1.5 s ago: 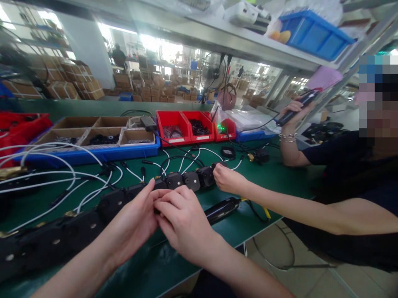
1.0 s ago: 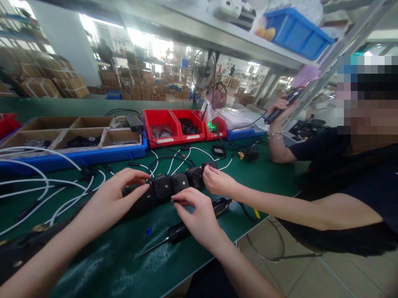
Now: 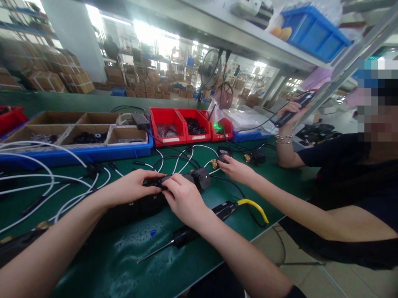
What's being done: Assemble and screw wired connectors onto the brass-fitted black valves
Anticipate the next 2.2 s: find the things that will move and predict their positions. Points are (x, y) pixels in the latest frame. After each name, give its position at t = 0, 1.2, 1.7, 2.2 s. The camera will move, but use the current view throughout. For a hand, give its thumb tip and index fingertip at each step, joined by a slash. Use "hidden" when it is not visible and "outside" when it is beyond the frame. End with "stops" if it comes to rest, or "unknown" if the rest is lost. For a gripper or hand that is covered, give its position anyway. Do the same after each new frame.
black valve with brass fitting: (158, 183) (161, 183) (161, 183) (168, 190)
right hand: (164, 190)/(162, 189) (162, 192)/(163, 190) (163, 191)/(165, 190) (180, 180)/(178, 179)

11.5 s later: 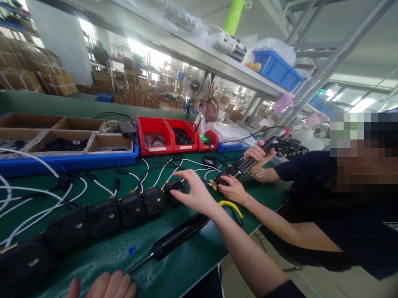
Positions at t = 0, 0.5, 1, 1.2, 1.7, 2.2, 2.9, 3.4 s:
black valve with brass fitting: (174, 190) (187, 190) (193, 187) (225, 172) stops
small silver screws: hidden hidden hidden (116, 292) (106, 294) (96, 296) stops
right hand: (173, 191)/(172, 177) (189, 196)/(180, 186) (192, 193)/(182, 182) (162, 232)/(155, 232) outside/(106, 292) (154, 204)/(151, 208) (153, 202)/(150, 203) (149, 202)/(146, 192)

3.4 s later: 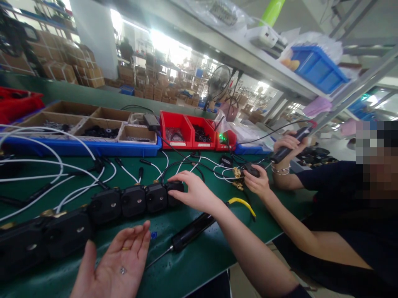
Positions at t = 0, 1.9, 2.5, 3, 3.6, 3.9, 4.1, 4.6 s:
black valve with brass fitting: (175, 192) (220, 184) stops
black electric screwdriver: (195, 229) (195, 229) (234, 231) (254, 220) (243, 227) stops
small silver screws: (123, 271) (120, 266) (125, 266) (129, 265) (122, 271) (118, 274) (114, 277) (114, 281)
left hand: (98, 243)/(122, 226) (99, 234)/(118, 224) unknown
right hand: (170, 193)/(168, 183) (224, 183)/(219, 178) (238, 225)/(229, 225) (229, 228)/(215, 221) (132, 271)/(133, 276) (123, 272)/(122, 276) (152, 229)/(147, 233) (153, 196)/(152, 200)

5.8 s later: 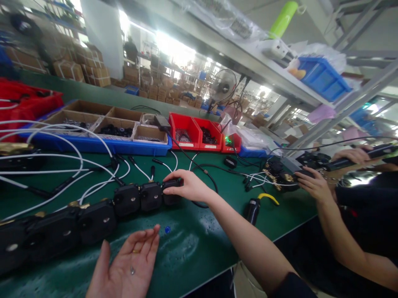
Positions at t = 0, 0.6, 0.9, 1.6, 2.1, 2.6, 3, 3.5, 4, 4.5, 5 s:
black valve with brass fitting: (172, 191) (224, 178) (233, 183) (243, 186) (245, 187) (295, 210) stops
small silver screws: (132, 271) (128, 269) (124, 269) (123, 268) (124, 269) (132, 270) (125, 274) (115, 278) (110, 283) stops
left hand: (116, 242)/(135, 232) (110, 241)/(130, 227) (105, 238)/(124, 228) (105, 240)/(125, 227) (106, 241)/(127, 228) (114, 240)/(137, 226) (107, 241)/(136, 225) (96, 250)/(123, 231) (92, 255)/(117, 236) (93, 255)/(116, 238) (90, 253)/(115, 236)
right hand: (163, 193)/(163, 185) (215, 180)/(210, 172) (226, 187)/(219, 179) (238, 188)/(226, 181) (236, 190)/(224, 183) (223, 187)/(213, 176) (123, 277)/(120, 279) (130, 253)/(126, 259) (149, 198)/(145, 204) (149, 194)/(149, 183) (151, 198)/(145, 190)

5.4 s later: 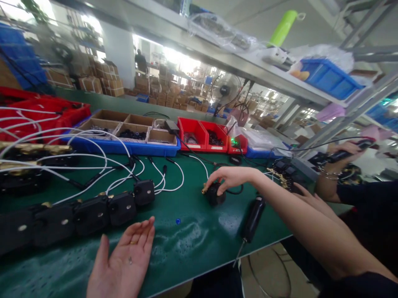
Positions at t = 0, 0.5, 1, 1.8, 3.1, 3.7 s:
black valve with brass fitting: (215, 194) (266, 179) (266, 179) (266, 179) (266, 179) hidden
small silver screws: (130, 261) (130, 261) hidden hidden (119, 278) (117, 278)
left hand: (114, 235)/(133, 221) (113, 236)/(134, 222) (108, 237)/(135, 220) (102, 239)/(130, 220) (100, 243)/(126, 222) (96, 243)/(124, 221)
right hand: (218, 197)/(204, 191) (213, 183)/(208, 176) (122, 266)/(122, 263) (122, 257)/(121, 252) (140, 192)/(141, 196) (143, 194)/(139, 187)

